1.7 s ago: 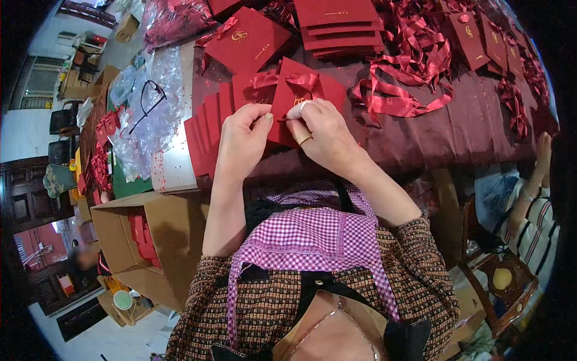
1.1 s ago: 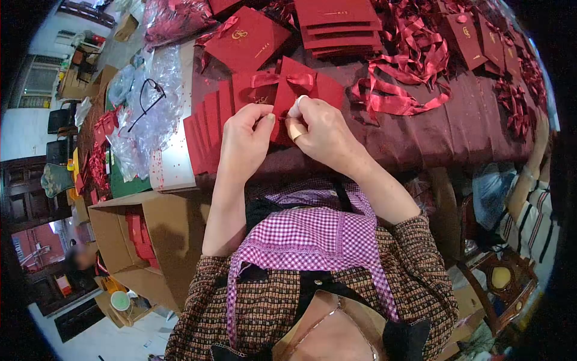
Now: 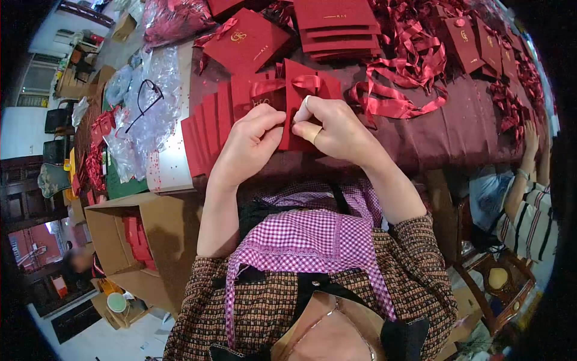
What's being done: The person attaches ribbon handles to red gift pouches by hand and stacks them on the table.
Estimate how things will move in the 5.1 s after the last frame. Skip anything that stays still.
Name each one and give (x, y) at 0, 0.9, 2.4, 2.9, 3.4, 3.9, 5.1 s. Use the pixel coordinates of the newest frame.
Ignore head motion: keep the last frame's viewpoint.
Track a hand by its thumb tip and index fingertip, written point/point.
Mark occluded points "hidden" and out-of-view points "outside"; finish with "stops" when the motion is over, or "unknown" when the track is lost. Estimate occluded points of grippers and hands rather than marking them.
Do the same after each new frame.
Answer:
red gift pouch with gold logo: (311, 105) (312, 172) (301, 129) (302, 135) (305, 136) (308, 140) (310, 166)
red satin ribbon: (305, 84) (280, 130) (251, 100) (252, 100) (255, 102) (259, 109) (272, 109)
red satin ribbon: hidden (396, 101) (352, 104) (360, 128) (365, 127) (298, 115) (332, 150)
left hand: (280, 129)/(285, 118) (228, 103)/(236, 107) (272, 121)/(270, 108) (273, 125)/(272, 108) (276, 126)/(277, 111) (279, 133)/(284, 120) (285, 132)/(287, 129)
right hand: (297, 128)/(303, 122) (323, 150)/(324, 138) (351, 98)/(346, 88) (300, 112)/(302, 107) (298, 110)/(303, 107) (303, 115)/(308, 113) (311, 123)/(302, 119)

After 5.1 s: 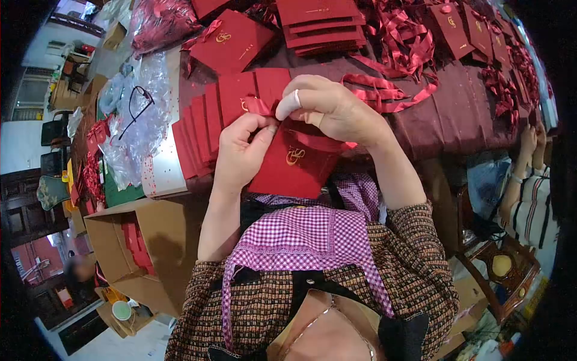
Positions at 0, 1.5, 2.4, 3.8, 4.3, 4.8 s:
red gift pouch with gold logo: (298, 161) (287, 128) (290, 103) (296, 97) (297, 96) (298, 86)
red satin ribbon: (256, 106) (243, 91) (244, 81) (248, 84) stops
red satin ribbon: (316, 142) (312, 85) (282, 84) stops
left hand: (270, 128)/(273, 125) (252, 123)/(249, 124) (262, 129)/(262, 111) (266, 125)/(263, 111) (270, 125)/(268, 111) (266, 124)/(262, 117)
right hand: (296, 117)/(285, 113) (367, 89)/(364, 81) (294, 132)/(295, 126) (292, 124)/(296, 122) (293, 126)/(299, 123) (287, 126)/(290, 120)

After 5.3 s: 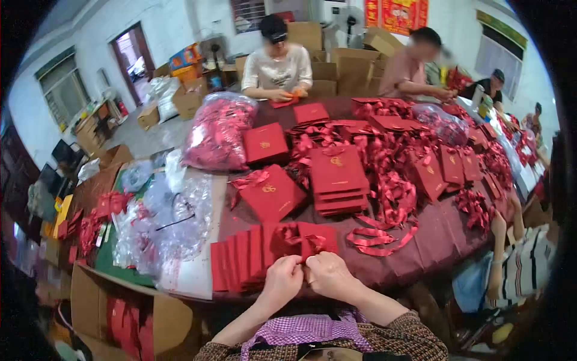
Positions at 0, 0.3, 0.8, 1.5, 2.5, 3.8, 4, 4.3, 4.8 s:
red gift pouch with gold logo: (317, 245) (314, 248) (317, 259) (314, 295) (308, 282) (307, 223) (320, 219) (303, 175) (270, 196)
red satin ribbon: (288, 236) (288, 242) (291, 246) (292, 257) (294, 251) hidden hidden hidden hidden
red satin ribbon: (314, 241) (308, 248) (311, 258) (313, 291) (310, 263) (278, 224) (292, 217) (271, 173) (254, 182)
left hand: (297, 265)/(299, 259) (298, 272)/(299, 263) (302, 278)/(301, 275) (299, 285)/(300, 281) (291, 274)/(293, 266) (241, 252)/(253, 238) (238, 255)/(244, 244) (232, 260)/(239, 250) (214, 268)/(216, 258)
right hand: (307, 270)/(312, 269) (307, 271)/(312, 271) (307, 288)/(313, 282) (301, 287)/(303, 275) (324, 247)/(326, 238) (330, 244)/(326, 232) (339, 224)/(332, 216) (321, 180)/(315, 164) (286, 215)/(272, 203)

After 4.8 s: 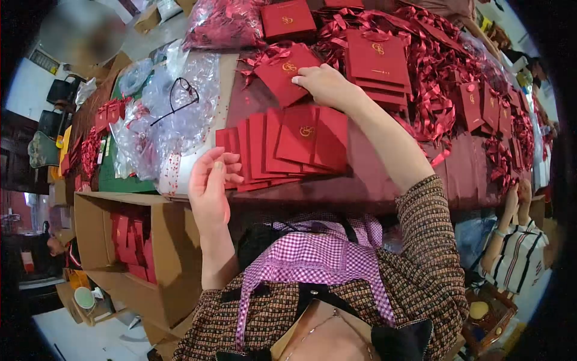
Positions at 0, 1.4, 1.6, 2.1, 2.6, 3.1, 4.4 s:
red gift pouch with gold logo: (311, 135) (327, 144) (329, 154) (327, 159) (330, 162) (328, 167) (344, 181)
red satin ribbon: hidden (411, 135) (395, 159) (408, 140) (407, 126) (378, 135) (400, 158)
left hand: (219, 163)/(222, 148) (305, 138)/(297, 135) (308, 146)/(302, 144) (302, 145)/(299, 140) (306, 149)/(300, 138) (305, 150)/(301, 141) (323, 164)/(323, 147)
right hand: (311, 98)/(296, 82) (407, 139)/(409, 129) (402, 146)/(400, 135) (420, 139)/(422, 129) (403, 140)/(407, 135) (397, 145)/(388, 136) (343, 158)/(349, 153)

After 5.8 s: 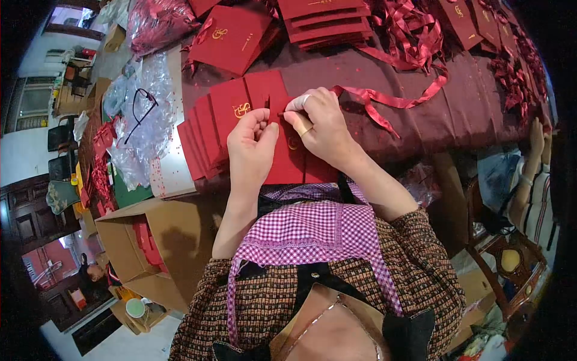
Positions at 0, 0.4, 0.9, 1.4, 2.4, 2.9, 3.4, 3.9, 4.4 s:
red gift pouch with gold logo: (298, 147) (298, 147) (301, 144) (304, 146) (282, 172) (277, 188) (272, 175) (282, 151) (285, 158)
red satin ribbon: (361, 101) (362, 101) (361, 98) (367, 106) (263, 120) (252, 147) (269, 136) (275, 143) (278, 151)
left hand: (274, 122)/(270, 110) (273, 122)/(271, 112) (268, 122)/(264, 115) (271, 128)/(269, 114) (267, 144)/(265, 137) (209, 135)/(221, 136) (235, 154)/(232, 150) (258, 162)/(251, 157) (258, 163)/(251, 159)
right hand: (288, 117)/(294, 112) (289, 120)/(294, 117) (285, 119)/(289, 115) (284, 120)/(290, 116) (274, 128)/(268, 104) (293, 152)/(289, 149) (290, 131)/(286, 126) (290, 52)/(279, 21) unknown

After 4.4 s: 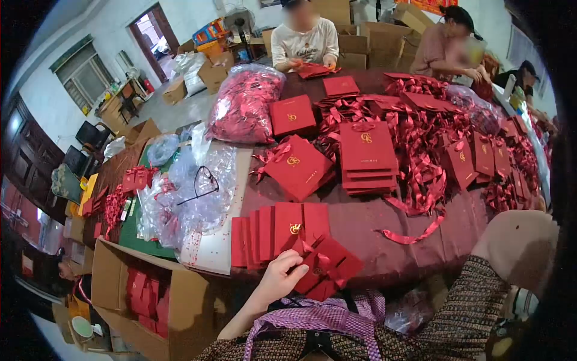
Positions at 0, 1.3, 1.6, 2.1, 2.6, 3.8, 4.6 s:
red gift pouch with gold logo: (326, 268) (318, 240) (325, 243) (334, 241) (334, 237) (333, 234) (331, 280)
red satin ribbon: (323, 263) (325, 230) (332, 235) (330, 230) (332, 227) (324, 230) (321, 265)
left hand: (307, 268)/(302, 264) (299, 242)/(294, 240) (300, 240)/(299, 238) (305, 245)/(308, 235) (307, 246)/(310, 235) (305, 253)/(307, 246) (317, 273)/(319, 268)
right hand: outside (356, 263)/(348, 258) (356, 263)/(355, 259) (326, 256)/(330, 251) (324, 256)/(328, 252) (322, 256)/(326, 254) (320, 276)/(314, 254)

